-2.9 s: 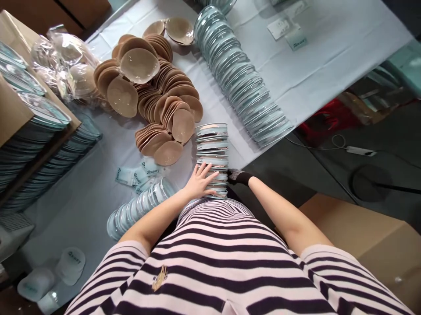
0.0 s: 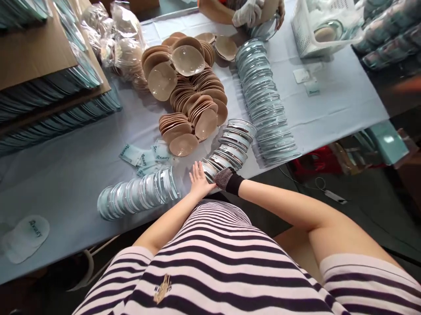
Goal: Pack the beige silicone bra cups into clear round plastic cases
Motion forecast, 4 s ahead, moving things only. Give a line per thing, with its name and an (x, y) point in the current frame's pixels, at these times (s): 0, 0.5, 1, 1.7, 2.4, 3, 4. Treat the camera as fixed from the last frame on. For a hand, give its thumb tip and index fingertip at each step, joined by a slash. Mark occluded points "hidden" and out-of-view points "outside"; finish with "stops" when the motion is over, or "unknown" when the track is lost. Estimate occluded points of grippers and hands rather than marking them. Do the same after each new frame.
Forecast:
stack of filled clear round cases: (229, 151) (230, 148) (228, 151) (224, 153) (216, 166) (358, 157) outside
left hand: (216, 183)/(200, 161) (220, 186)/(203, 163) (230, 185)/(239, 167) (228, 176)/(233, 160) (191, 172)/(202, 175) (265, 147)/(271, 149) (389, 90)/(402, 92)

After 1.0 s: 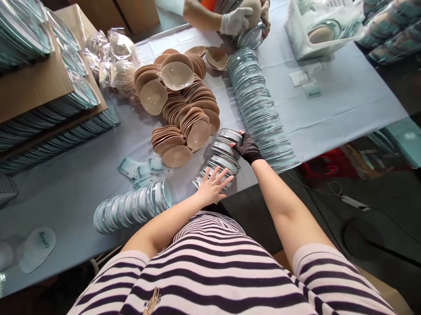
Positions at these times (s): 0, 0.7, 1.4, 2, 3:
stack of filled clear round cases: (220, 161) (216, 163) (210, 177) (351, 171) outside
left hand: (224, 197)/(232, 178) (221, 188)/(225, 171) (184, 184)/(196, 186) (257, 157)/(265, 158) (399, 87)/(415, 87)
right hand: (230, 143)/(238, 130) (238, 149)/(236, 133) unknown

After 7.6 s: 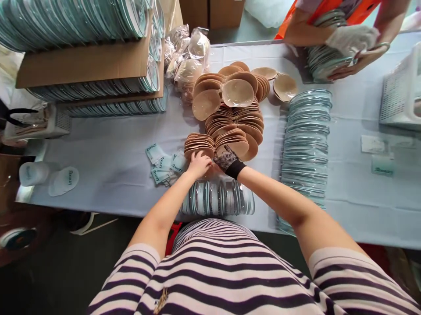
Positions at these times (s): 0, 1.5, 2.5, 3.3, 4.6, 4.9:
beige silicone bra cup pair: (216, 156) (204, 224) (185, 210) (160, 195) (208, 192) (214, 193)
small white and teal sachet: hidden hidden hidden (178, 159) (210, 189) (215, 193)
left hand: (210, 165)/(213, 166) (200, 219)/(198, 221) unknown
right hand: (213, 161)/(213, 158) (205, 209)/(204, 209) (182, 201)/(174, 182) (183, 167)/(180, 161) (230, 194)/(224, 177) (229, 198)/(234, 181)

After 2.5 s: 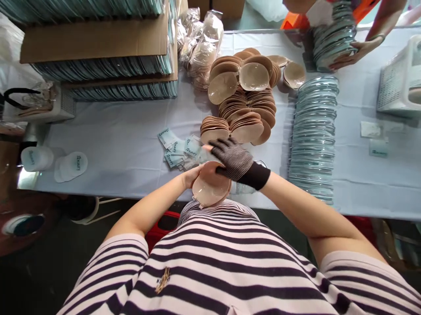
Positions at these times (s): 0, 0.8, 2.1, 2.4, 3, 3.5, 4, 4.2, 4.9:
row of clear round plastic cases: (237, 184) (237, 184) (237, 184) (237, 184) (232, 177) (226, 178) (225, 179) (224, 179) (226, 182)
beige silicone bra cup pair: (212, 183) (178, 177) (231, 168) (237, 170) (286, 188) (259, 197) (265, 191) (262, 194) (260, 183)
small white and teal sachet: hidden (190, 144) (234, 165) (237, 169) hidden hidden hidden hidden hidden
right hand: (209, 175)/(199, 159) (197, 152)/(192, 147) (256, 166)/(244, 155) (254, 171)/(254, 159) (291, 196)/(290, 192) (260, 209)/(266, 199) (265, 200)/(271, 192) (260, 203)/(269, 195) (258, 190)/(262, 184)

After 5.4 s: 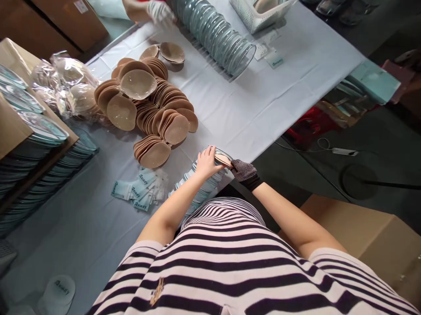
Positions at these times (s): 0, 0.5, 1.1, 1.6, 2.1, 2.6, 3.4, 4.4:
row of clear round plastic cases: (199, 182) (200, 182) (202, 179) (190, 180) stops
beige silicone bra cup pair: (166, 144) (166, 144) (166, 144) (166, 144) (168, 144) (175, 168) (200, 202) (178, 203)
left hand: (224, 166)/(217, 146) (224, 167)/(217, 147) (229, 167)/(223, 149) (151, 171)/(145, 166) (163, 157)/(166, 150) (167, 163)/(172, 166) (195, 194)/(196, 199) unknown
right hand: (231, 166)/(229, 164) (226, 164)/(223, 159) (228, 170)/(230, 171) (180, 158)/(181, 155) (172, 141)/(172, 137) (173, 155)/(174, 157) (195, 187)/(197, 188) (177, 191)/(165, 183)

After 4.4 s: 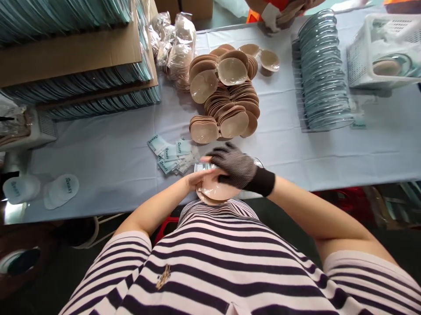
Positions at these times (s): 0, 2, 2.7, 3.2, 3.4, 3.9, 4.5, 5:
row of clear round plastic cases: (227, 173) (227, 173) (233, 182) (234, 183) (234, 182) (233, 182) (236, 179) (236, 173)
beige silicone bra cup pair: (216, 186) (264, 175) (252, 197) (248, 187) (249, 187) (248, 185) hidden hidden
right hand: (217, 176)/(210, 164) (272, 187)/(268, 180) (251, 208)/(257, 198) (251, 191)/(250, 182) (248, 192)/(253, 186) (250, 192)/(248, 191) (247, 195)/(247, 197) (256, 165)/(265, 157)

